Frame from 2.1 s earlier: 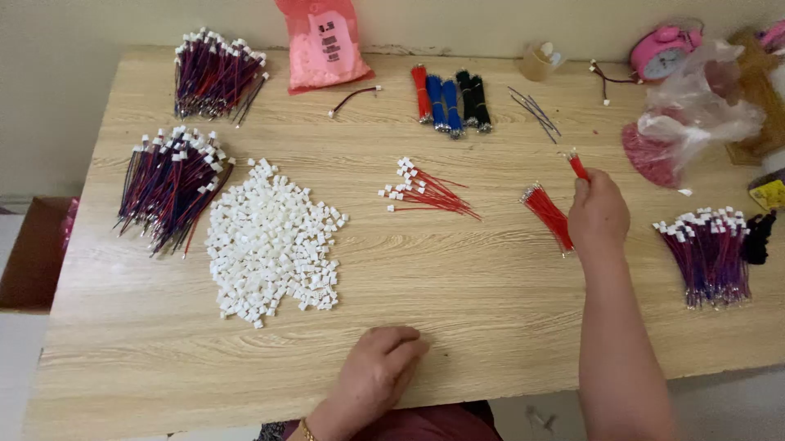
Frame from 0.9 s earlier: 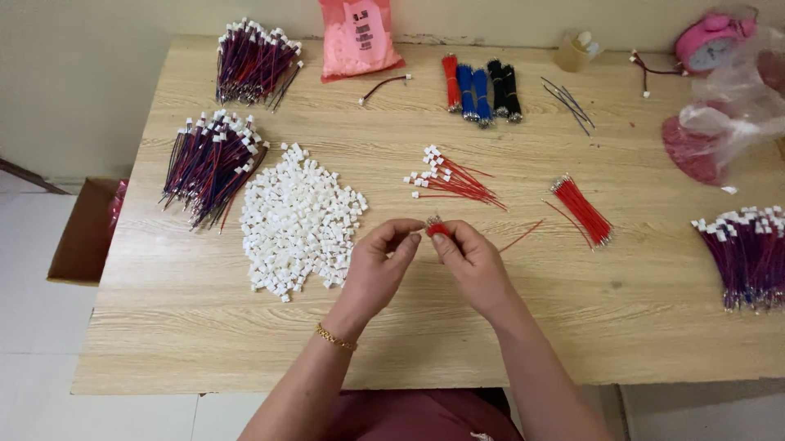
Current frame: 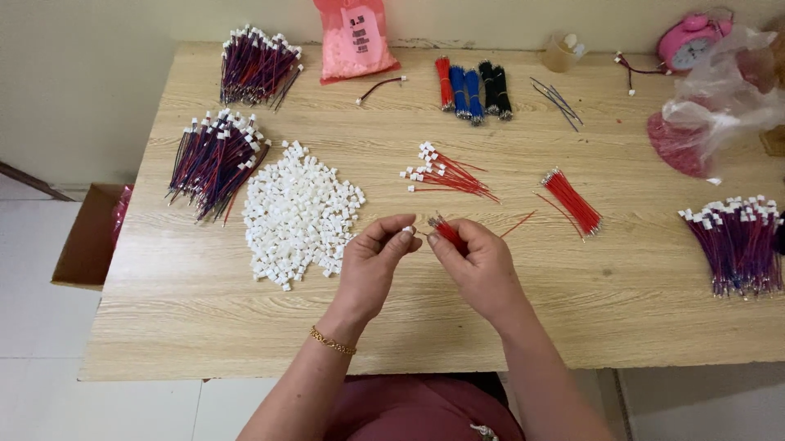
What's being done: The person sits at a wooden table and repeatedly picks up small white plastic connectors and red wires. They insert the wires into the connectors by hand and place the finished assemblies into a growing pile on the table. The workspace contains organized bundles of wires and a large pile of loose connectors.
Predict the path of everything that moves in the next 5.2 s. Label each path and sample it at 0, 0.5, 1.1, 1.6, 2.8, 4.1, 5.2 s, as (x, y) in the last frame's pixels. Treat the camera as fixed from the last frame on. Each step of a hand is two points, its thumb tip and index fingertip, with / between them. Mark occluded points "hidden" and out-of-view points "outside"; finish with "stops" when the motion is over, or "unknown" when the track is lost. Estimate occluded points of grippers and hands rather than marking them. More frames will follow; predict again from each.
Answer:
small bunch of red wires: (449, 234) (447, 228) (437, 225) (476, 198) (434, 223) (446, 230) (429, 234)
left hand: (408, 234)/(410, 216) (407, 229)/(415, 216) (414, 227)/(416, 217) (372, 210)/(371, 192) (415, 225)/(417, 220) (400, 229)/(405, 219) (409, 226)/(411, 221)
right hand: (432, 238)/(432, 242) (430, 232)/(433, 233) (425, 225)/(430, 226) (464, 198)/(456, 203) (425, 226)/(420, 230) (422, 232)/(424, 232) (415, 236)/(423, 232)

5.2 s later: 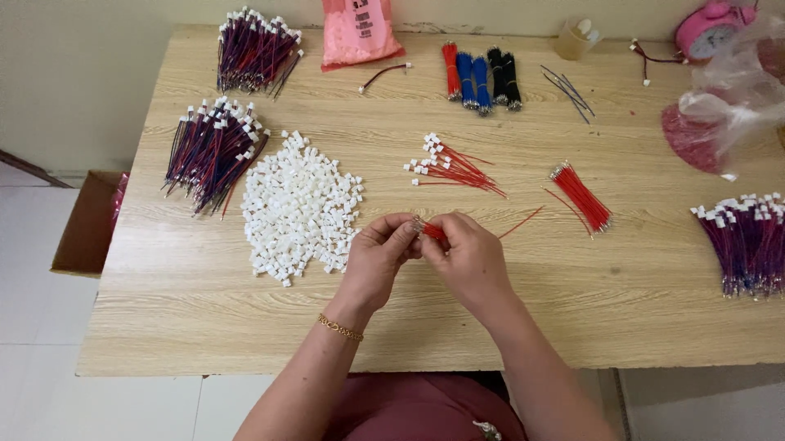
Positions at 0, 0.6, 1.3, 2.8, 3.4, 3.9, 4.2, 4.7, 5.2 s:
small bunch of red wires: (434, 233) (490, 191) (450, 219) (449, 248) (445, 247) (435, 245) (437, 238) (448, 222) (447, 227)
left hand: (413, 224)/(415, 219) (375, 189)/(366, 174) (379, 194)/(382, 193) (403, 228)/(412, 231) (404, 230)/(408, 234) (406, 231)/(409, 235) (415, 226)/(417, 230) (360, 231)/(358, 226) (400, 234)/(404, 221)
right hand: (420, 235)/(428, 231) (486, 195)/(477, 198) (440, 224)/(437, 225) (430, 249)/(429, 245) (428, 250)/(430, 247) (419, 247)/(425, 249) (424, 240)/(428, 238) (443, 221)/(441, 225) (439, 229)/(434, 231)

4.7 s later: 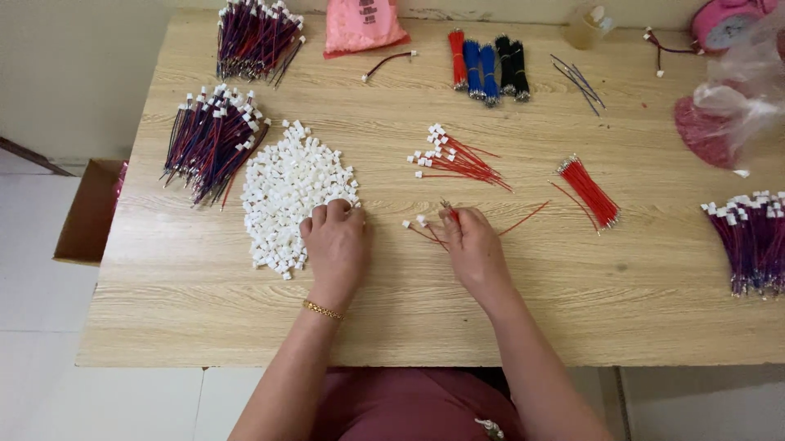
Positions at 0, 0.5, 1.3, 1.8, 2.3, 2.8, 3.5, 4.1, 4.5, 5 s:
small bunch of red wires: (453, 217) (451, 222) (455, 232) (452, 235) (453, 238) (448, 237) (443, 232) (465, 208) (443, 220) (435, 221)
white plastic connector: hidden hidden (420, 228) (412, 228) (417, 231) (420, 234) (415, 218) (411, 204) stops
left hand: (362, 225)/(361, 219) (404, 229)/(408, 215) (413, 230)/(418, 219) (418, 233)/(413, 216) (423, 238)/(420, 222) (423, 239)/(425, 225) (423, 240)/(426, 230) (355, 209)/(357, 212) (351, 213)/(352, 213) (417, 220)/(419, 213)
right hand: (448, 215)/(446, 220) (444, 224)/(438, 225) (432, 234)/(432, 232) (433, 236)/(433, 243) (435, 237)/(440, 242) (435, 240)/(439, 243) (429, 234)/(433, 236) (458, 213)/(455, 215) (437, 225)/(434, 230) (429, 223)/(427, 225)

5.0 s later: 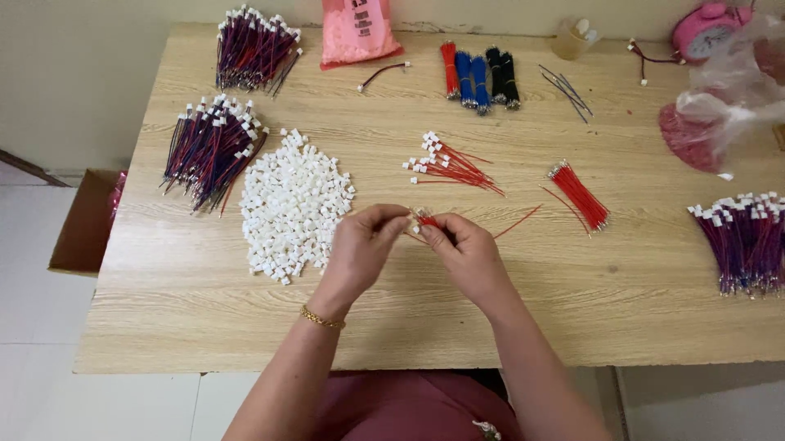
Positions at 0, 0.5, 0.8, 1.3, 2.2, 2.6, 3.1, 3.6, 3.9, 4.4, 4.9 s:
small bunch of red wires: (429, 222) (450, 222) (446, 225) (437, 229) (431, 227) (441, 213) (437, 213) (443, 224) (451, 221) (447, 224) (438, 226)
left hand: (412, 221)/(413, 214) (406, 216)/(411, 212) (406, 214)/(414, 212) (407, 214)/(412, 213) (415, 217)/(416, 214) (353, 193)/(349, 193) (391, 206)/(393, 197) (425, 221)/(425, 215) (419, 221)/(421, 210) (410, 219)/(417, 209) (417, 224)/(422, 216)

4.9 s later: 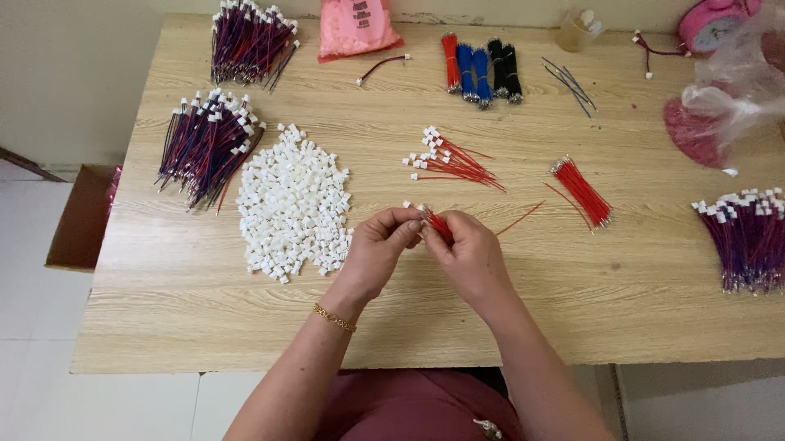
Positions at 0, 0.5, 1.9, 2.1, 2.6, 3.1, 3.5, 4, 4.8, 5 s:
small bunch of red wires: (439, 224) (450, 207) (457, 226) (458, 226) (453, 225) (449, 226) (444, 230) (444, 216) stops
left hand: (417, 222)/(422, 213) (346, 173)/(343, 171) (408, 225)/(416, 211) (406, 223)/(417, 211) (406, 218)/(419, 214) (409, 217)/(423, 215) (414, 220)/(425, 220) (378, 207)/(371, 192) (399, 213)/(400, 202) (419, 218)/(425, 208)
right hand: (424, 228)/(432, 228) (439, 209)/(434, 215) (432, 229)/(433, 227) (433, 228)/(432, 225) (436, 229)/(439, 232) (434, 228)/(439, 229) (429, 231)/(434, 232) (438, 218)/(439, 224) (437, 221)/(434, 226) (436, 224)/(434, 228)

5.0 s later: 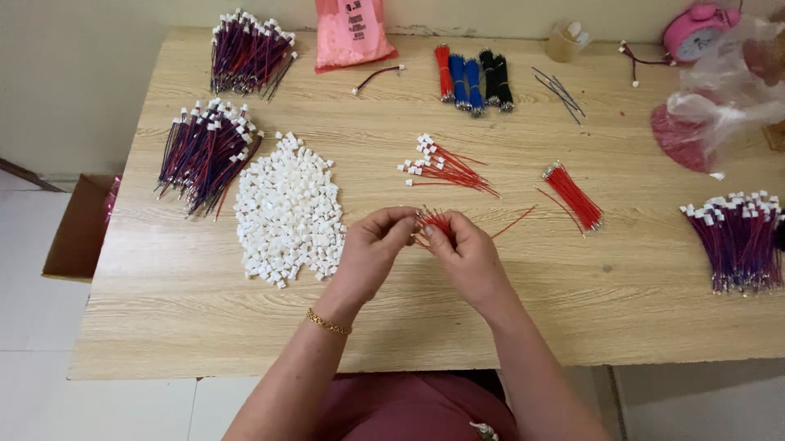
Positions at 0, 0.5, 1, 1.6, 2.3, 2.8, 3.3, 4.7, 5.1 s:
small bunch of red wires: (438, 224) (449, 224) (453, 227) (449, 229) (443, 230) (466, 205) (448, 214) (441, 230) (438, 229)
white plastic connector: hidden (423, 222) (414, 220) (414, 220) (420, 223) (404, 217) hidden hidden hidden
left hand: (413, 222)/(418, 212) (416, 220)/(421, 215) (405, 215)/(414, 210) (405, 216)/(413, 211) (417, 222)/(419, 215) (401, 225)/(398, 212) (362, 246)/(352, 231) (394, 217)/(403, 217) (399, 219)/(406, 219)
right hand: (429, 227)/(427, 231) (430, 223)/(431, 225) (427, 230)/(432, 230) (428, 233)/(430, 234) (425, 233)/(430, 236) (456, 211)/(451, 213) (448, 218)/(446, 222) (424, 235)/(427, 236) (423, 234)/(428, 236)

